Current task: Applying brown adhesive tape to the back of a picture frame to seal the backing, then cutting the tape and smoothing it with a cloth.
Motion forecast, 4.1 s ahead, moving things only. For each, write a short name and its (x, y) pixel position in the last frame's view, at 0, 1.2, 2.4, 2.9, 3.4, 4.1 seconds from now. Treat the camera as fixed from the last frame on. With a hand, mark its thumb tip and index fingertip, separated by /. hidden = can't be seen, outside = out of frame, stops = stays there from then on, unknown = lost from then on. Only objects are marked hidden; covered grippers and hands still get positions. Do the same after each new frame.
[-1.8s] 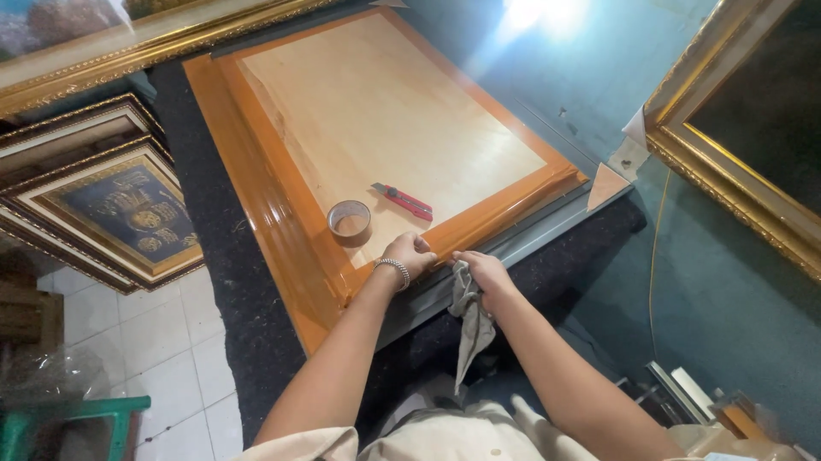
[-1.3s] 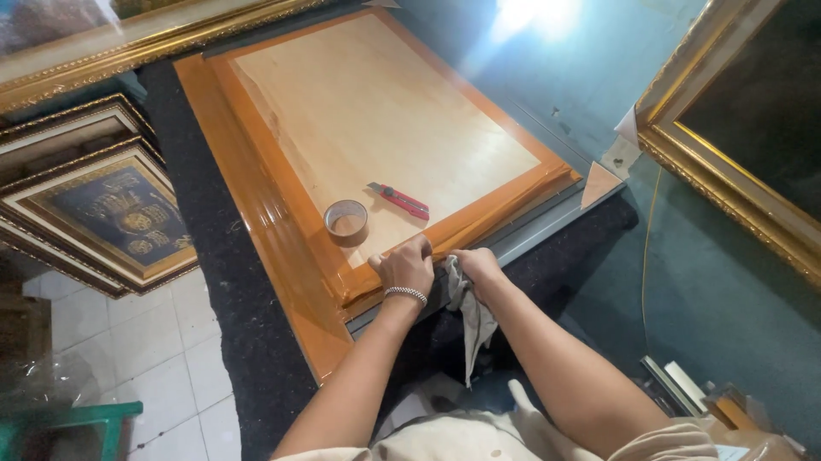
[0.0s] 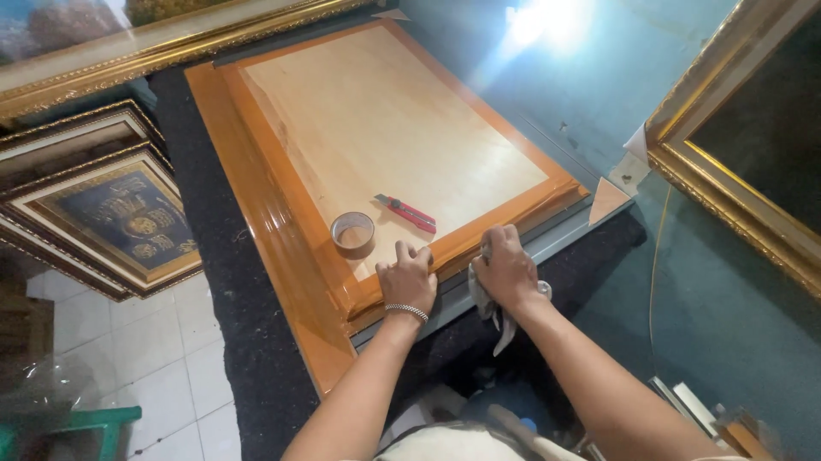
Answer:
grey cloth rag: (496, 305) (506, 290) (465, 281) (455, 288) (471, 283) (526, 267)
left hand: (433, 278)/(426, 268) (429, 287)/(418, 251) (359, 326)/(346, 308) (352, 312)/(344, 316) (340, 308)/(333, 299) (442, 310)/(435, 278)
right hand: (480, 261)/(486, 247) (438, 272)/(441, 237) (397, 296)/(396, 278) (403, 288)/(413, 261) (422, 274)/(409, 274) (486, 264)/(468, 241)

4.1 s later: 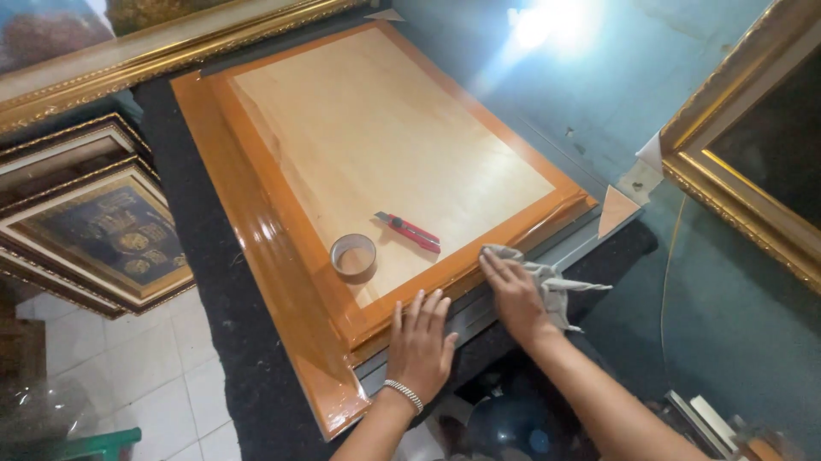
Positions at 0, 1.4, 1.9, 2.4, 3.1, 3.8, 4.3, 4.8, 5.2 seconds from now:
grey cloth rag: (541, 284) (601, 239) (526, 292) (430, 345) (484, 310) (531, 249) (556, 218) (484, 151) (474, 183)
left hand: (456, 335)/(448, 301) (449, 287)/(449, 270) (357, 329)/(330, 303) (339, 350)/(331, 317) (339, 353)/(330, 317) (435, 312)/(434, 280) (507, 277)/(498, 237) (414, 259)/(404, 224) (372, 290)/(371, 280)
right hand: (499, 282)/(480, 258) (567, 229)/(559, 196) (478, 289)/(452, 261) (349, 355)/(323, 335) (433, 333)/(433, 309) (537, 247)/(523, 217) (560, 234)/(551, 201) (488, 169)/(477, 155) (382, 270)/(364, 236)

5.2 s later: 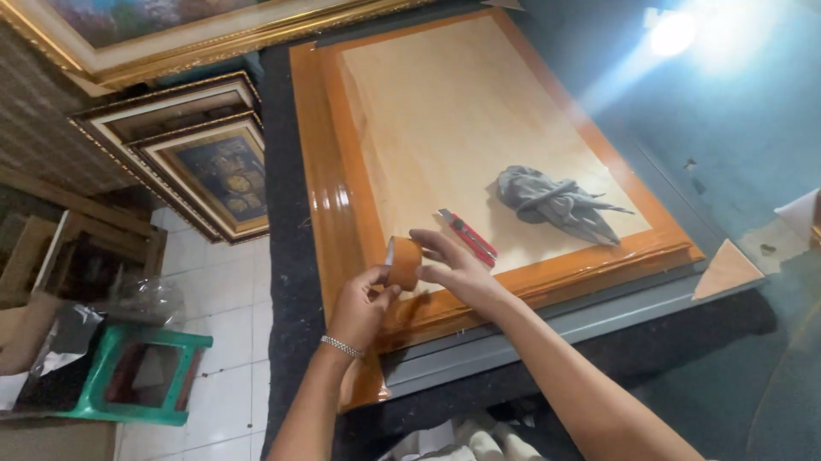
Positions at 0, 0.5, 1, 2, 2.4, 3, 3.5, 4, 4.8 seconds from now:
roll of brown tape: (403, 262) (364, 282) (354, 285) (413, 285) (417, 283) (436, 270) (546, 263) (550, 257) (557, 253)
left hand: (407, 286)/(408, 276) (366, 317)/(367, 302) (357, 321)/(358, 314) (413, 325)/(420, 317) (423, 320)/(421, 312) (444, 295)/(438, 287) (572, 296)/(550, 264) (585, 282)/(568, 249) (591, 269)/(573, 244)
right hand: (417, 271)/(411, 232) (369, 307)/(364, 272) (361, 312)/(372, 305) (443, 295)/(440, 257) (442, 293)/(449, 276) (465, 273)/(466, 264) (596, 241)/(596, 246) (688, 226)/(690, 230) (686, 226)/(694, 229)

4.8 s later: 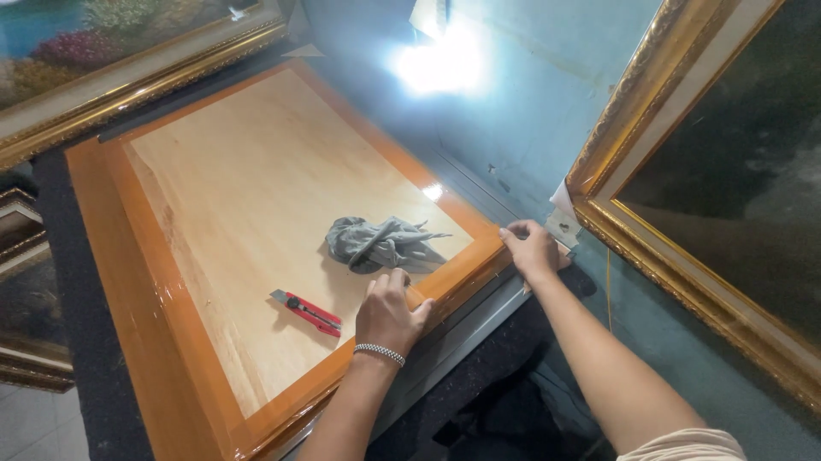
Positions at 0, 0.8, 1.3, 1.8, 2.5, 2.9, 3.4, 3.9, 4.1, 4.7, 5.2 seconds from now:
roll of brown tape: (403, 295) (405, 298) (379, 312) outside (200, 454) (205, 453) (203, 453) (191, 458) outside stops
red utility knife: (308, 311) (308, 311) (308, 311) (308, 311) (308, 311) (308, 311) (308, 311) (308, 311) (300, 308) outside outside
left hand: (430, 305)/(407, 286) (431, 305)/(408, 285) (386, 335)/(381, 288) outside outside/(194, 456) outside/(194, 457) outside/(197, 455) outside/(177, 456) outside/(148, 456) outside outside
right hand: (499, 231)/(509, 229) (508, 227)/(500, 224) (491, 241)/(499, 219) (475, 257)/(480, 239) outside/(208, 436) (311, 415)/(324, 367) outside/(218, 449) (211, 447)/(216, 428) (303, 325)/(307, 290) outside outside

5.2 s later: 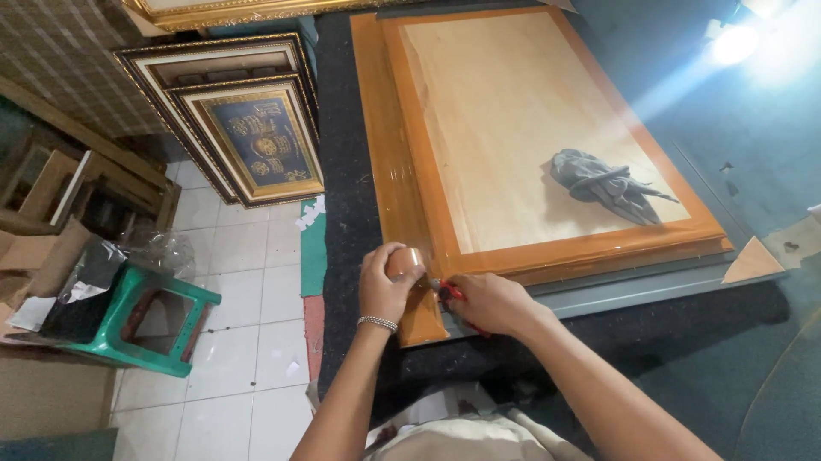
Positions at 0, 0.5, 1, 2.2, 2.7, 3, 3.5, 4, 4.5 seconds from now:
grey cloth rag: (603, 184) (603, 184) (603, 184) (576, 264) (519, 294) (670, 279) (685, 270) (666, 277) (654, 275)
roll of brown tape: (405, 265) (371, 268) (404, 268) (485, 199) stops
red utility knife: (459, 301) (434, 244) (464, 215) (472, 222) stops
left hand: (425, 270)/(405, 248) (389, 266)/(363, 251) (426, 272)/(400, 273) (456, 264)/(438, 241) (456, 276)/(460, 251) (494, 316)/(496, 272) (586, 277)/(593, 245) (617, 273)/(625, 228) (616, 275)/(623, 227)
right hand: (452, 301)/(452, 285) (433, 269)/(445, 251) (460, 222)/(468, 212) (550, 253)/(551, 228) (476, 300)/(464, 266) (636, 263)/(634, 228) (655, 253)/(646, 222) (637, 271)/(631, 233) (629, 272)/(628, 233)

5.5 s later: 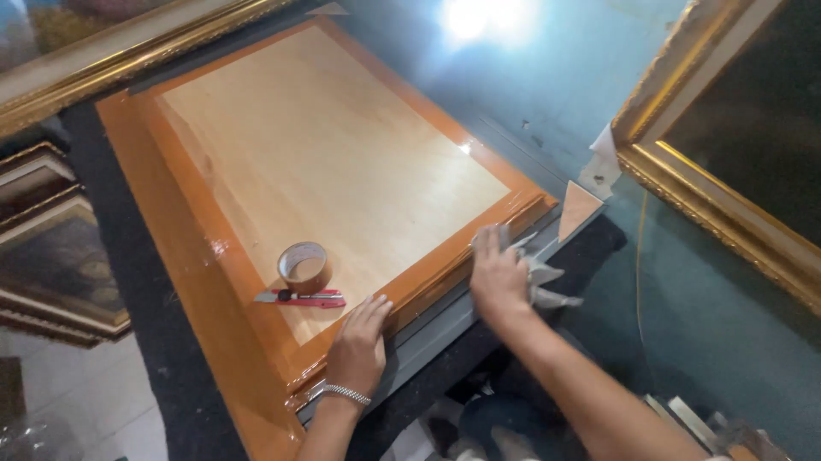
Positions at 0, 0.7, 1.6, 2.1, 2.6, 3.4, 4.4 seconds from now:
grey cloth rag: (523, 265) (392, 363) (402, 231) stops
left hand: (371, 333)/(391, 304) (273, 399)/(263, 357) (263, 410)/(255, 366) stops
right hand: (487, 266)/(484, 228) (340, 395)/(311, 353) (379, 357)/(369, 345) (385, 347)/(386, 346) (377, 352)/(382, 341) (373, 353)/(374, 343) (372, 352)/(384, 345)

